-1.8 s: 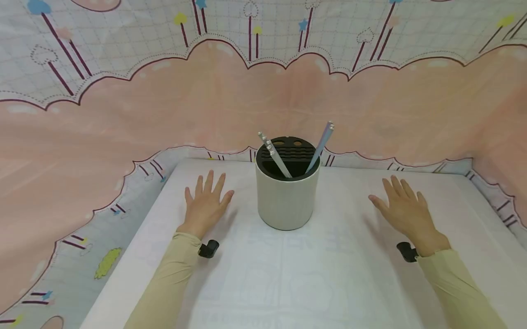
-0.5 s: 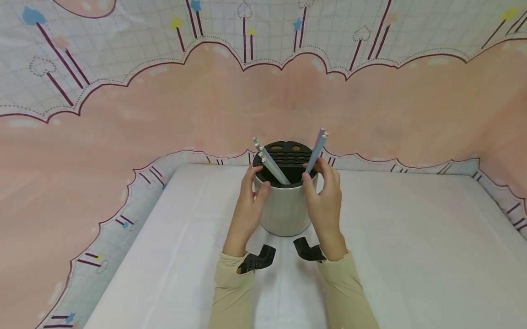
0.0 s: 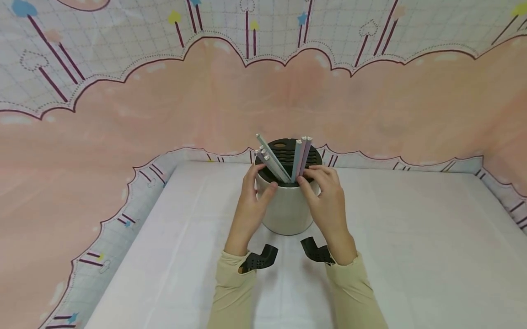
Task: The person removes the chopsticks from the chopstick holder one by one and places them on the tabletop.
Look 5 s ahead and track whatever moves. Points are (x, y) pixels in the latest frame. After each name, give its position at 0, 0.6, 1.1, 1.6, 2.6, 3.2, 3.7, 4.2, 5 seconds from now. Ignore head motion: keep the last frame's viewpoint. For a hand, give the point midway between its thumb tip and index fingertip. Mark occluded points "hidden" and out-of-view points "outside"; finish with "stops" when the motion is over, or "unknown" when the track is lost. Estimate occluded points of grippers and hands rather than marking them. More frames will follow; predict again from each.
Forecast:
purple chopstick: (305, 158) (334, 159) (377, 166) (373, 167) (334, 213) (333, 221) stops
right hand: (295, 175) (312, 167) (366, 163) (363, 161) (328, 199) (328, 206) (328, 198) (328, 172) (295, 171)

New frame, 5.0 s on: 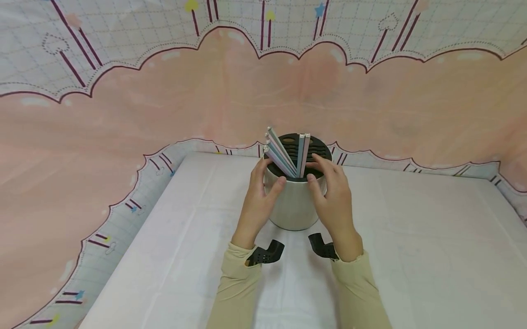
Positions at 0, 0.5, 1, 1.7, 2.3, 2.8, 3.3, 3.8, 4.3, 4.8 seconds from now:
pink chopstick: (305, 155) (292, 162) (329, 156) (382, 158) (396, 158) (344, 200) (332, 216) (335, 222) (328, 224) (328, 224)
right hand: (305, 165) (289, 178) (312, 165) (373, 157) (385, 157) (340, 180) (327, 203) (331, 207) (330, 204) (337, 173)

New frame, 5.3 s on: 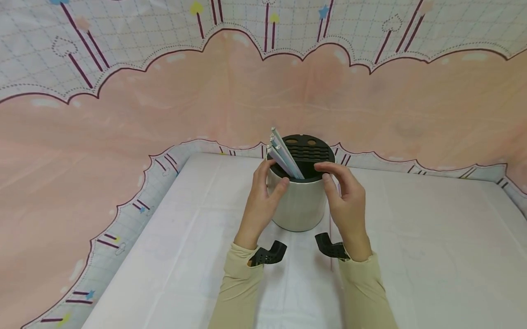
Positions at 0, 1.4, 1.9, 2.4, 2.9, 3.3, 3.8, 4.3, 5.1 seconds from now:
blue chopstick: hidden (330, 159) (367, 166) (410, 168) (352, 186) (342, 202) (342, 210) (336, 222) (336, 222)
right hand: (319, 170) (311, 168) (353, 160) (400, 160) (348, 171) (335, 191) (337, 197) (335, 200) (338, 174)

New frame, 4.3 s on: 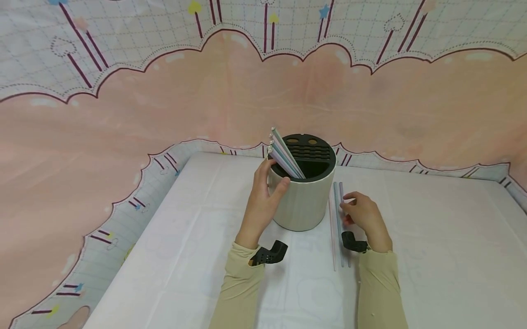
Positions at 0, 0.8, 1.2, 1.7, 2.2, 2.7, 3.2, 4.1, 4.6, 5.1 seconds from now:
purple chopstick: hidden hidden hidden hidden hidden (310, 159) (346, 170) (410, 172) (355, 188) (352, 213)
right hand: (336, 201) (339, 175) (328, 173) (294, 171) (290, 175) (304, 171) (327, 169) (403, 163) (347, 177) (345, 197)

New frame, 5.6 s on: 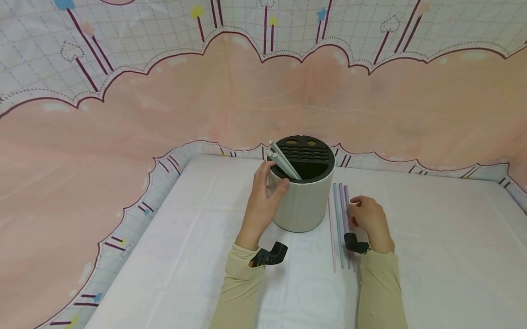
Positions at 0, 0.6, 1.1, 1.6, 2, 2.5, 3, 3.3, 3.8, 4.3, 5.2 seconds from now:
pale green chopstick: (285, 160) (285, 160) (285, 160) (285, 160) (286, 157) (309, 158) (352, 159) (376, 153) (411, 157) (379, 165) (362, 222)
right hand: (345, 203) (338, 179) (330, 166) (294, 174) (291, 180) (304, 174) (331, 163) (356, 155) (399, 153) (365, 167) (354, 204)

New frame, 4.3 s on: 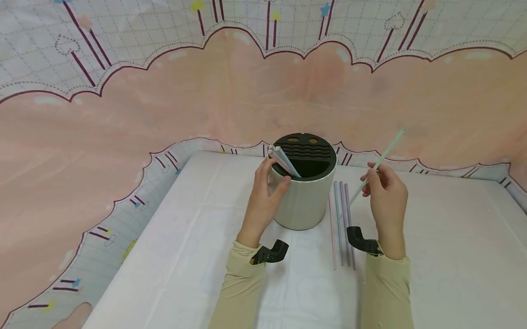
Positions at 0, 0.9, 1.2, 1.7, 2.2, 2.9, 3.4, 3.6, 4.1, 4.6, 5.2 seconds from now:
pale green chopstick: (376, 167) (358, 220) (356, 224) (355, 225) (355, 225) hidden hidden hidden hidden hidden hidden
blue chopstick: (289, 162) (289, 162) (289, 162) (289, 162) (289, 162) (289, 162) (289, 162) (289, 162) (289, 157) (302, 155) (327, 153)
right hand: (363, 167) (352, 201) (350, 207) (354, 207) (353, 193) (338, 168) (316, 171) (310, 169) (294, 169) (298, 171) (308, 170)

